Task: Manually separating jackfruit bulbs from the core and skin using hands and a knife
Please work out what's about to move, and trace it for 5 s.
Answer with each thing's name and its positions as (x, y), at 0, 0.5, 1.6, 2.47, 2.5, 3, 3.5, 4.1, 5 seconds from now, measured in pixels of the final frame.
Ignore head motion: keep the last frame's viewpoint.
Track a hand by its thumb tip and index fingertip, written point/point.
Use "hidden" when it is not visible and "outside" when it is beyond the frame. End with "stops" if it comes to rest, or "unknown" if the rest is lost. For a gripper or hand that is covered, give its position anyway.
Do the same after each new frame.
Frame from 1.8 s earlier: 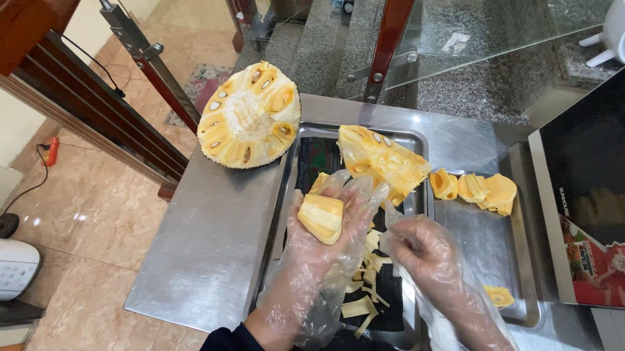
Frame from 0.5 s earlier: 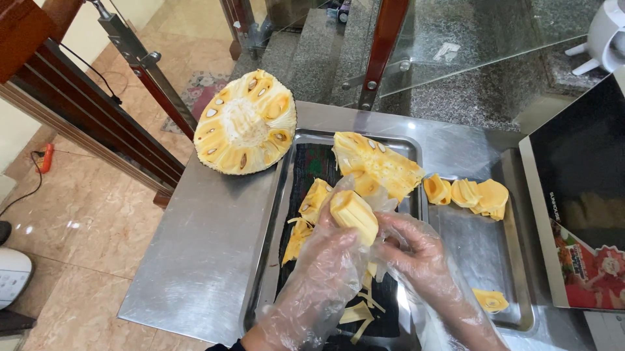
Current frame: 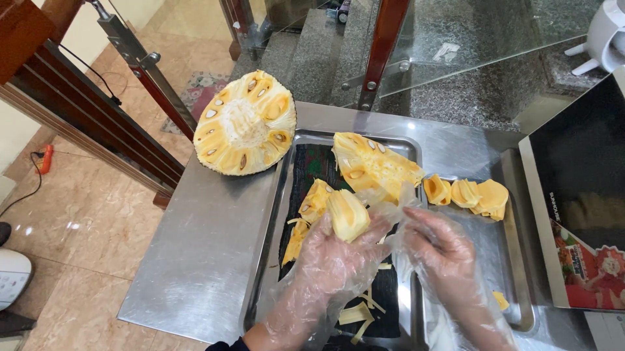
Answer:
yellow jackfruit bulb: (348, 215) (354, 226) (359, 231) (378, 245) (378, 245) (375, 244) (376, 245) (358, 235) (295, 206)
wide pale jackfruit fiber strip: hidden hidden hidden hidden hidden hidden hidden (390, 244) (403, 230)
left hand: (328, 213)/(369, 208) (331, 226)/(364, 203) (344, 238)/(359, 197) (396, 269)/(383, 218) (396, 268)/(382, 219) (398, 269)/(379, 217) (399, 265)/(376, 220) (376, 266)/(349, 213) (284, 208)/(298, 170)
right hand: (407, 240)/(407, 215) (371, 247)/(371, 222) (408, 257)/(410, 237) (392, 264)/(393, 241) (391, 264)/(392, 241) (394, 267)/(398, 238) (394, 255)/(395, 243) (406, 248)/(415, 241) (432, 235)/(436, 230)

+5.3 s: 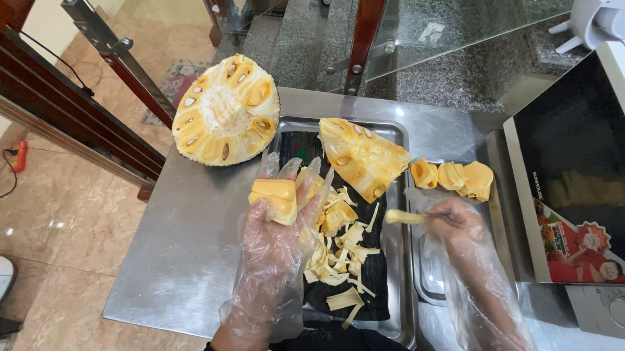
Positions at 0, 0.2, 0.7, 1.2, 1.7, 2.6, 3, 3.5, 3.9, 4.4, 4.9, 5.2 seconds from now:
yellow jackfruit bulb: (274, 200) (279, 198) (279, 200) (312, 209) (328, 213) (341, 203) (365, 202) (347, 207) (349, 198) (343, 199) (345, 203) (348, 204)
wide pale jackfruit fiber strip: (404, 217) (385, 232) (405, 218) (450, 184) hidden hidden hidden hidden hidden hidden hidden hidden
left hand: (263, 202)/(265, 175) (267, 202)/(268, 174) (261, 200)/(269, 175) (303, 207)/(306, 179) (298, 195)/(320, 184) (326, 195)/(332, 180) (313, 183)/(334, 167) (327, 197)/(338, 181) (325, 193)/(343, 175) (324, 191)/(337, 176) (325, 195)/(343, 178) (305, 185)/(340, 175)
right hand: (431, 224)/(427, 211) (408, 233)/(404, 221) (431, 225)/(431, 214) (471, 176)/(458, 178) (455, 171)/(444, 150) (345, 233)/(348, 195) (380, 213)/(361, 192) (369, 210)/(366, 193) (360, 224)/(361, 193) (366, 218)/(365, 193) (364, 220)/(365, 204) (370, 219)/(369, 203)

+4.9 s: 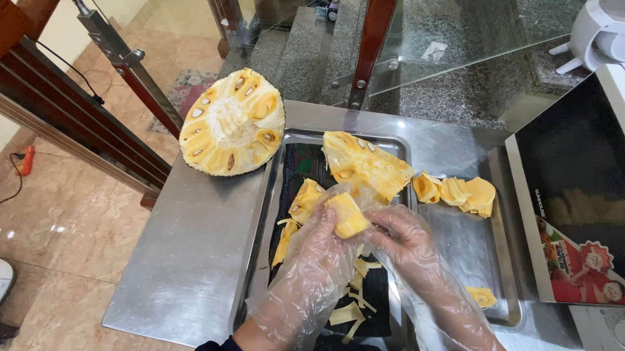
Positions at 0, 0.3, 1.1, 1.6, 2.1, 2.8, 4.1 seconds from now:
yellow jackfruit bulb: (347, 215) (349, 216) (342, 216) (342, 219) (344, 223) (350, 228) (360, 258)
thin white jackfruit fiber strip: hidden hidden hidden hidden hidden (370, 233) (386, 225)
left hand: (327, 207)/(345, 191) (308, 196)/(342, 187) (321, 211)/(331, 199) (335, 222)/(340, 203) (339, 227)/(339, 199) (334, 222)/(349, 210) (353, 246)/(375, 232)
right hand: (365, 233)/(366, 217) (371, 231)/(370, 215) (377, 232)/(377, 215) (367, 241)/(367, 226) (369, 244)/(366, 226) (378, 238)/(373, 233) (414, 220)/(409, 221)

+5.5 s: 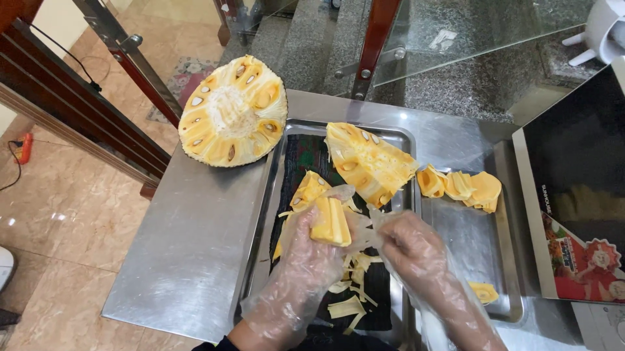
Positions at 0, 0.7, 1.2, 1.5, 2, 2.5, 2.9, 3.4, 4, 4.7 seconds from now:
yellow jackfruit bulb: (331, 221) (349, 229) (360, 239) (361, 240) (364, 242) (350, 226) (353, 227) (353, 233) (356, 235) (356, 237)
left hand: (315, 206)/(337, 203) (351, 246)/(347, 194) (370, 253)/(370, 207) (359, 247)/(368, 211) (357, 255)/(371, 210) (352, 239)/(347, 195) (353, 239)/(350, 198) (354, 244)/(352, 203) (362, 250)/(355, 201) (361, 253)/(359, 206)
right hand: (382, 238)/(380, 237) (377, 244)/(375, 234) (383, 248)/(380, 236) stops

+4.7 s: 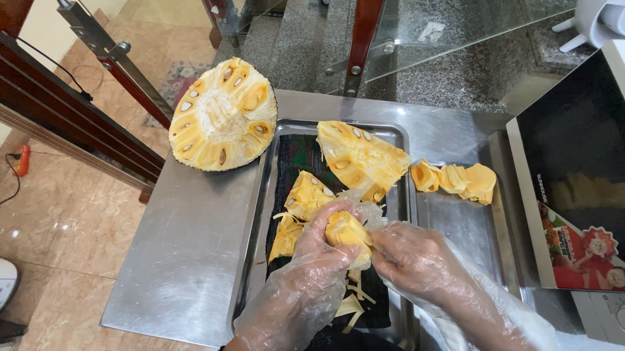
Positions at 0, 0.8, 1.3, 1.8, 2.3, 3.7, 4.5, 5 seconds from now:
yellow jackfruit bulb: (349, 236) (352, 239) (354, 240) (354, 236) (353, 234) (369, 254) (339, 217) (322, 216)
narrow yellow jackfruit fiber strip: hidden hidden hidden hidden hidden (383, 245) (378, 229) (474, 173)
left hand: (354, 251)/(351, 205) (357, 254)/(356, 206) (360, 254)/(357, 208) (361, 252)/(359, 214) (355, 248)/(357, 210) (368, 265)/(376, 227) (324, 219)/(335, 195) (312, 216)/(322, 195)
right hand: (377, 247)/(371, 236) (374, 249)/(374, 245) (383, 245)/(378, 245) (387, 242)/(387, 248) (378, 241)/(374, 237) (402, 260)/(389, 253) (393, 241)/(393, 235) (478, 186)/(475, 187)

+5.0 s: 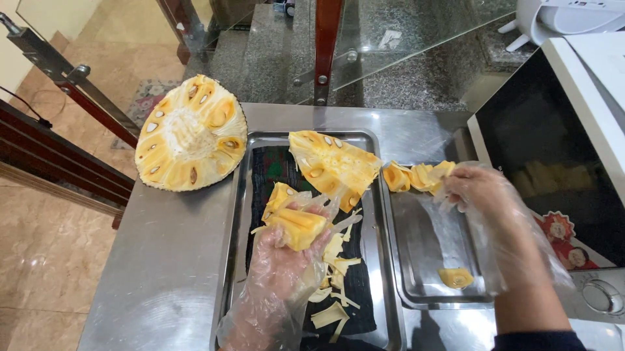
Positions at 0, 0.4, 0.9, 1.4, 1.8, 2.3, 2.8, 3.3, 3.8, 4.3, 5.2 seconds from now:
yellow jackfruit bulb: (297, 228) (306, 232) (314, 228) (329, 229) (357, 223) (437, 210) (468, 198) (459, 205) (449, 210) stops
narrow yellow jackfruit fiber strip: (440, 172) (414, 166) hidden hidden hidden hidden hidden hidden hidden hidden hidden
left hand: (286, 229)/(296, 207) (294, 231)/(303, 211) (297, 227)/(309, 208) (287, 207)/(324, 199) (300, 214)/(330, 192) (286, 215)/(337, 194) (260, 269)/(286, 229) (242, 225)/(240, 182) (187, 247)/(147, 199) (171, 266)/(120, 242) (219, 272)/(202, 242)
right hand: (446, 183)/(443, 184) (414, 163)/(416, 175) (436, 157)/(436, 163) (349, 259)/(358, 202) (358, 245)/(365, 202) (449, 218)/(431, 195) (456, 209)/(471, 205) (446, 217)/(473, 197) (447, 208)/(466, 177) (297, 228)/(270, 224) (316, 255)/(289, 237)

